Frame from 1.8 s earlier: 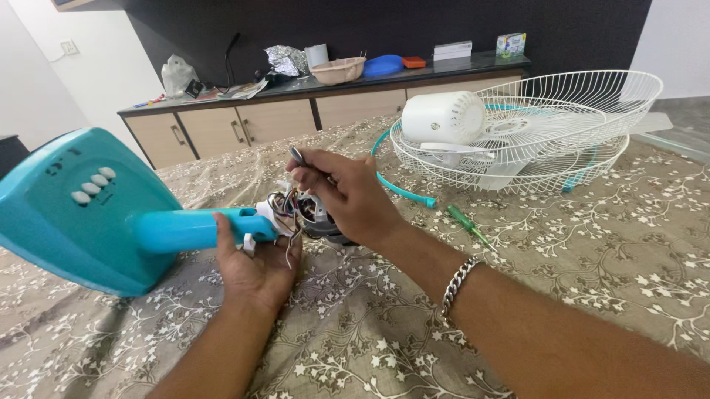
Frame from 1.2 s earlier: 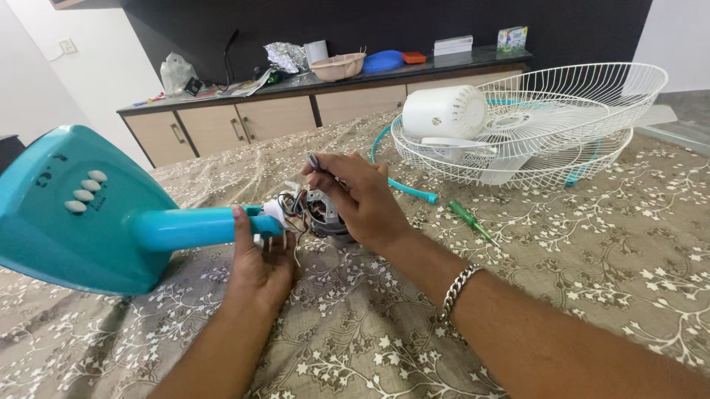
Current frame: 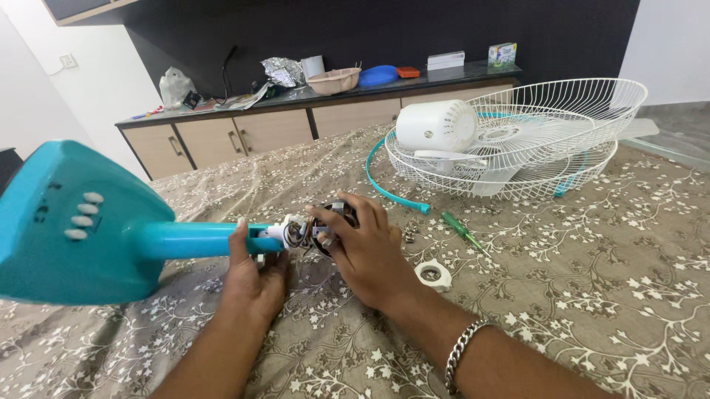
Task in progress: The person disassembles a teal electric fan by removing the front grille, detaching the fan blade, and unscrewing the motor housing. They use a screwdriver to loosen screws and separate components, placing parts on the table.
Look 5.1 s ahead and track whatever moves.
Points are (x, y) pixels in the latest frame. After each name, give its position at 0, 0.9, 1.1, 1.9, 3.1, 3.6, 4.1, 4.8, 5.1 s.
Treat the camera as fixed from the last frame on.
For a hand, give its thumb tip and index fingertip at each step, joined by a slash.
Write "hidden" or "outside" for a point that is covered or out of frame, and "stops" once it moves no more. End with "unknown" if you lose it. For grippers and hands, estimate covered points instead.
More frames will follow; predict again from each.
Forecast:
teal fan stand with motor: (144, 241) (141, 240) (138, 240) (131, 241) (133, 248) (125, 255) stops
round white slotted motor cover: (448, 157) (448, 157) (448, 157) (448, 157) (448, 150) (344, 168) (316, 186) (313, 212) (312, 206)
left hand: (239, 224)/(254, 233) (213, 217)/(229, 221) (210, 221)/(224, 225) (325, 267)/(292, 195) (328, 264)/(307, 198) (331, 261)/(308, 200) (320, 253)/(304, 211) (318, 247)/(303, 207) (309, 256)/(288, 190)
right hand: (327, 243)/(315, 210) (320, 227)/(309, 201) (314, 217)/(308, 196) (303, 211)/(296, 193) (449, 148)/(460, 140) (375, 147)/(366, 159) (326, 200)/(335, 215) (313, 203)/(311, 188) (317, 198)/(319, 181)

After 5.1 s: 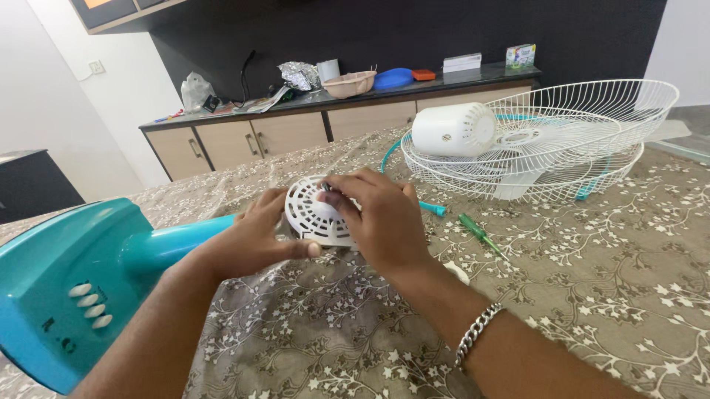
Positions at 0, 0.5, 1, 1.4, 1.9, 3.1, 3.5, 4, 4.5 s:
round white slotted motor cover: (323, 209) (329, 222) (332, 220) (331, 217) (333, 218) (338, 221) stops
left hand: (320, 259)/(300, 192) (314, 222)/(308, 194) (336, 227)/(320, 193) (335, 227)/(325, 201) (336, 218)/(325, 208) (343, 229)/(326, 218) stops
right hand: (328, 201)/(330, 184) (324, 191)/(324, 179) (322, 203)/(325, 189) (324, 207)/(324, 193) (323, 213)/(325, 195) (340, 264)/(355, 205) (330, 271)/(360, 200) stops

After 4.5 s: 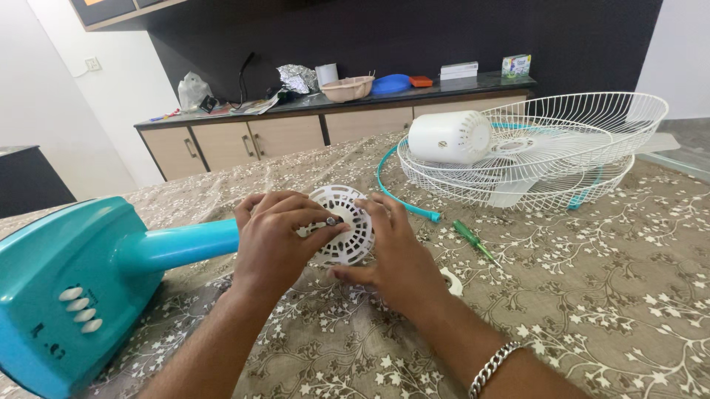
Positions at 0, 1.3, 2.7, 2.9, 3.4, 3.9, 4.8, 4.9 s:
small metal screw: hidden hidden hidden (403, 192) (368, 213) (368, 213) (358, 216) (356, 217)
right hand: (328, 275)/(361, 199) (435, 236)/(434, 227) (423, 223)/(428, 225) (388, 203)/(391, 202) (370, 218)/(372, 214) (374, 219)/(373, 218) (364, 219)/(361, 220) (361, 221)/(361, 221)

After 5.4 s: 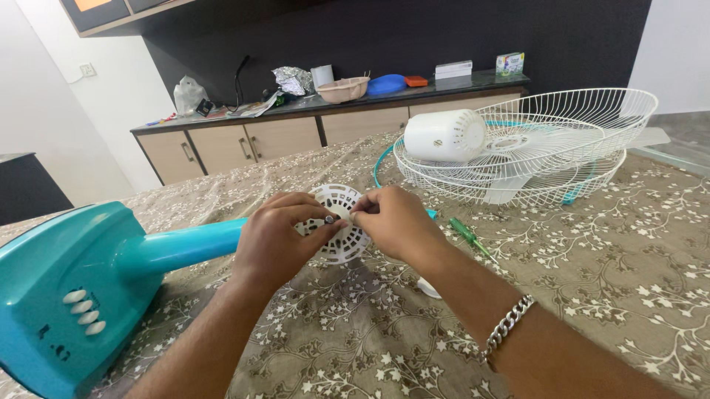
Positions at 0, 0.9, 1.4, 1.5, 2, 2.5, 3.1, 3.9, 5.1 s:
green screwdriver: (467, 236) (467, 236) (467, 236) (467, 236) (467, 236) (440, 203) (407, 164) (368, 202) (360, 201)
right hand: (352, 218)/(356, 216) (351, 217)/(356, 216) (358, 215)/(361, 212) (359, 217)/(362, 215) (352, 218)/(360, 221) (422, 205)/(436, 201) (395, 178)/(399, 176) (360, 211)/(363, 197) (354, 210)/(348, 171)

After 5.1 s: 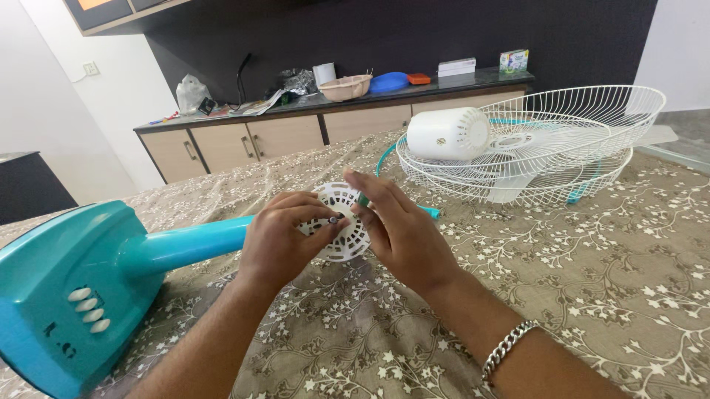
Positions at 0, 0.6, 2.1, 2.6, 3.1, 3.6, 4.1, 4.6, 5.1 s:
green screwdriver: (362, 203) hidden (360, 209) (361, 208) (362, 207) (389, 194) (380, 222) hidden hidden
left hand: (344, 226)/(331, 216) (343, 226)/(329, 216) (341, 227)/(328, 216) (340, 227)/(328, 216) (341, 227)/(328, 216) (343, 229)/(329, 217) (343, 230)/(324, 193) (340, 230)/(331, 213) (341, 230)/(328, 215)
right hand: (356, 212)/(350, 173) (347, 219)/(337, 188) (359, 219)/(346, 183) (354, 223)/(336, 189) (357, 219)/(345, 184) (384, 196)/(388, 165) (342, 278)/(378, 195) (335, 271)/(370, 188) (341, 270)/(365, 188)

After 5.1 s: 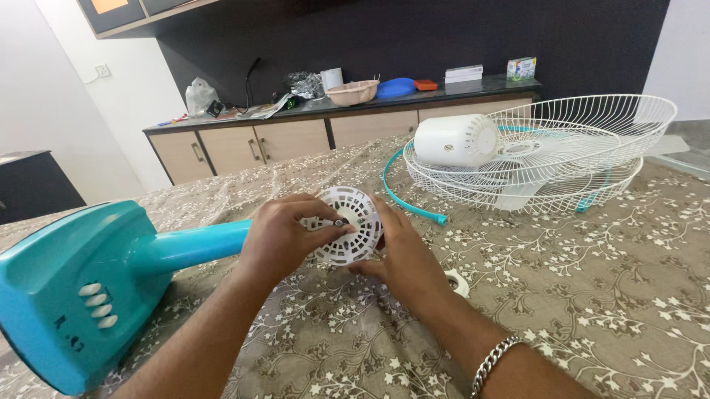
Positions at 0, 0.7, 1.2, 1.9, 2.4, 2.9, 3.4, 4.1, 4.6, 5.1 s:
green screwdriver: hidden hidden (421, 196) (386, 213) (372, 217) hidden hidden hidden hidden hidden
right hand: (347, 272)/(373, 192) (345, 270)/(377, 190) (407, 192)/(404, 177) (373, 220)/(382, 209) (362, 228)/(367, 198) (356, 237)/(345, 202) (358, 233)/(346, 200) (365, 224)/(351, 196) (355, 233)/(341, 201) (355, 230)/(348, 205)

